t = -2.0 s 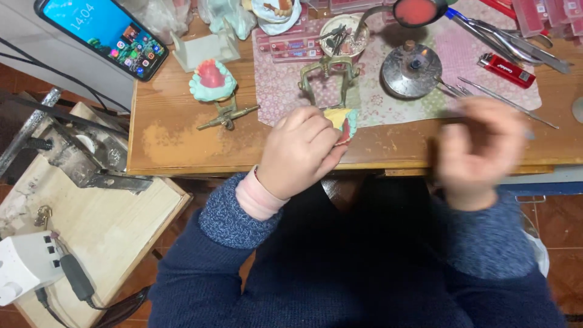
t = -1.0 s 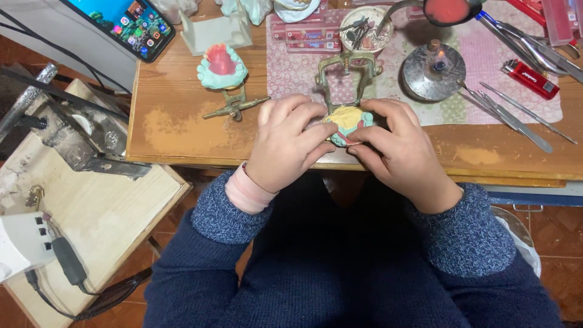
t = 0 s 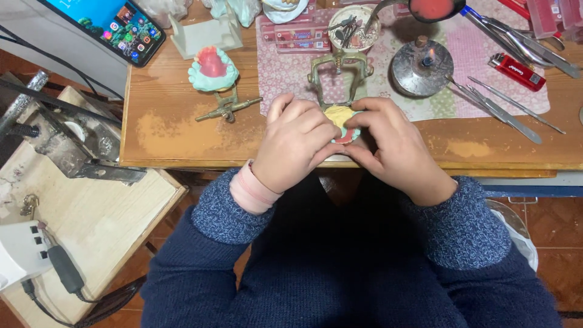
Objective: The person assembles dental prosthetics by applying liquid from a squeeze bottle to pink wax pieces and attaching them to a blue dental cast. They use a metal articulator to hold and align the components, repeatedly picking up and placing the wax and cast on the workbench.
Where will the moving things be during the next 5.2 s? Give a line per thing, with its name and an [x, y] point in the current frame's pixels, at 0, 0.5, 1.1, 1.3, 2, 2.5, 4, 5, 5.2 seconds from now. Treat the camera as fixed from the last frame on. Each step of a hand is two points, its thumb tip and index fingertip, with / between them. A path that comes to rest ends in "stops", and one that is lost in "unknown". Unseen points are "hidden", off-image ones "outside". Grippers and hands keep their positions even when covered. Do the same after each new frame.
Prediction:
left hand: [343, 148]/[335, 135] [336, 148]/[338, 140] [338, 149]/[339, 140] [338, 150]/[337, 140] [342, 148]/[337, 137] [338, 146]/[343, 138] [330, 155]/[335, 113] [333, 145]/[338, 137] [334, 145]/[338, 137]
right hand: [344, 148]/[353, 120] [351, 148]/[348, 121] [351, 145]/[352, 127] [351, 144]/[354, 129] [349, 146]/[350, 120] [350, 147]/[352, 125] [354, 148]/[353, 131] stops

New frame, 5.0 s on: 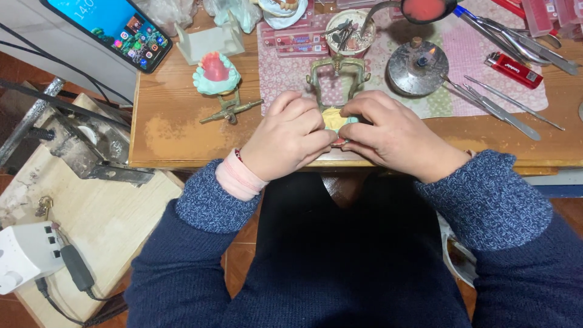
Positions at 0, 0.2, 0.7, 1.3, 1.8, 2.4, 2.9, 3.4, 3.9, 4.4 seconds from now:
small cup of metal bits with attached wax ladle: [353, 33] [353, 33] [353, 33] [353, 33] [353, 33] [353, 33] [374, 29] [380, 40] [383, 44] [362, 44]
left hand: [327, 146]/[330, 138] [327, 146]/[331, 137] [338, 147]/[329, 142] [338, 147]/[332, 141] [341, 144]/[331, 138] [349, 145]/[343, 120] [387, 60]/outside [385, 68]/[382, 31] [400, 77]/outside [317, 102]/[308, 66]
right hand: [344, 148]/[345, 133] [345, 147]/[348, 134] [345, 149]/[348, 135] [347, 147]/[347, 132] [348, 145]/[348, 130] [372, 133]/[371, 103] [434, 104]/[480, 69] [437, 87]/[484, 50] [439, 84]/[492, 44] [537, 59]/[542, 52]

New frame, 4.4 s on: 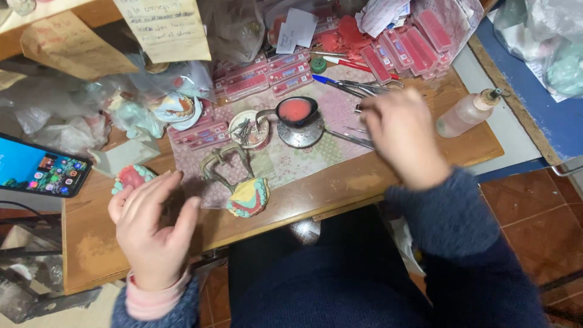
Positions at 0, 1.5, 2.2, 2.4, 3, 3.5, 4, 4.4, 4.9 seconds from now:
left hand: [204, 200]/[184, 176] [197, 193]/[192, 194] [196, 195]/[193, 195] stops
right hand: [364, 113]/[366, 107] [298, 100]/[303, 94] [363, 37]/[360, 39] [350, 51]/[347, 49] [349, 55]/[343, 52] [343, 48]/[346, 44] [347, 35]/[347, 33] [339, 43]/[346, 39] [350, 33]/[343, 30]

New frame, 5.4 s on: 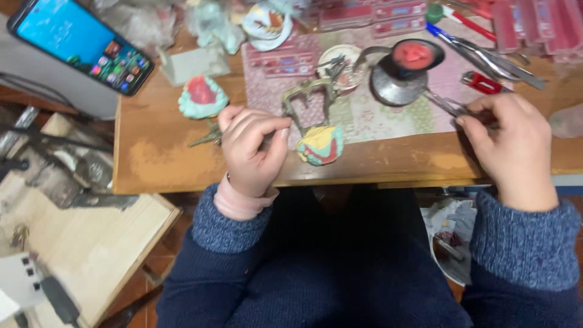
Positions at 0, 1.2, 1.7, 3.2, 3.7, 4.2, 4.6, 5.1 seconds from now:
yellow and blue dental cast on metal articulator frame: [320, 142] [298, 162] [171, 204] [151, 166] [144, 164] stops
blue dental cast with pink wax palate on metal articulator arm: [202, 97] [202, 97] [202, 97] [202, 97] [199, 106] [205, 108] [219, 111] [312, 163]
left hand: [283, 127]/[284, 123] [288, 191]/[268, 161] [175, 229]/[138, 223] [175, 186]/[114, 170] [218, 133]/[132, 83] [219, 143]/[138, 81] [233, 155]/[148, 97] [298, 215]/[277, 148]
right hand: [460, 118]/[477, 114] [327, 179]/[328, 130] [230, 233]/[196, 192] unknown

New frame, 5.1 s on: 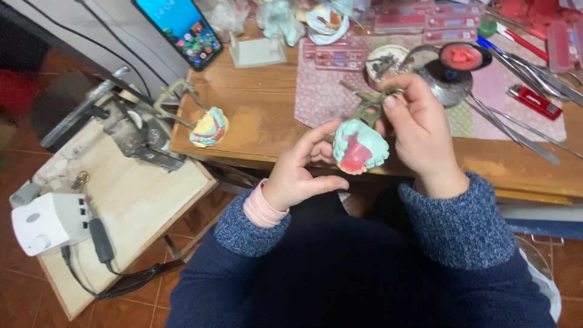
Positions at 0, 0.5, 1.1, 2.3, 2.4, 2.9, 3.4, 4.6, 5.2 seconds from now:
blue dental cast with pink wax palate on metal articulator arm: [359, 147] [364, 161] [351, 141] [356, 142] [356, 140] [353, 133] [355, 126] [169, 157] [301, 110]
left hand: [343, 184]/[335, 119] [358, 192]/[357, 128] [352, 175]/[329, 112] [354, 174]/[328, 112] [355, 172]/[328, 112] [348, 169]/[324, 112] [352, 165]/[323, 107] [189, 179]/[128, 154] [322, 139]/[285, 87]
right hand: [387, 99]/[382, 87] [376, 109]/[369, 90] [363, 174]/[364, 134] [367, 193]/[401, 139] [351, 193]/[394, 145] [330, 189]/[367, 139] [322, 185]/[345, 148] [247, 193]/[228, 137] [553, 163]/outside

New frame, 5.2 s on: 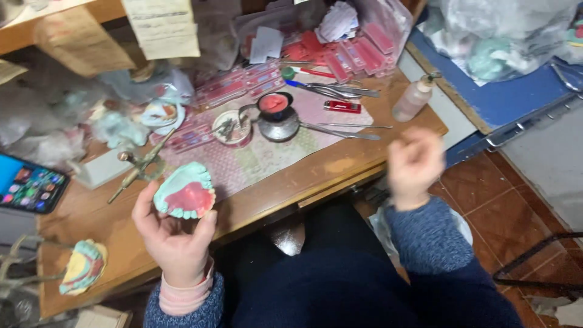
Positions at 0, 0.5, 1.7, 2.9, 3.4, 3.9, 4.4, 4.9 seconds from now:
blue dental cast with pink wax palate on metal articulator arm: [186, 191] [228, 158] [232, 154] [230, 155] [228, 156] [225, 156] [224, 155] [230, 156]
translucent squeeze bottle with metal nozzle: [413, 99] [435, 104] [261, 186] [264, 188] [262, 190] [265, 188] [268, 187] [257, 189]
left hand: [212, 212]/[152, 184] [246, 172]/[202, 146] [246, 175]/[207, 154] [246, 176]/[203, 156] [243, 176]/[201, 155] [243, 172]/[197, 153] [243, 174]/[195, 154] [247, 175]/[204, 156]
right hand: [388, 146]/[405, 137] [415, 117]/[436, 102] [264, 206]/[260, 173] [265, 203]/[265, 176] [264, 204]/[263, 179] [266, 203]/[266, 178] [269, 200]/[269, 176] [261, 205]/[257, 176]

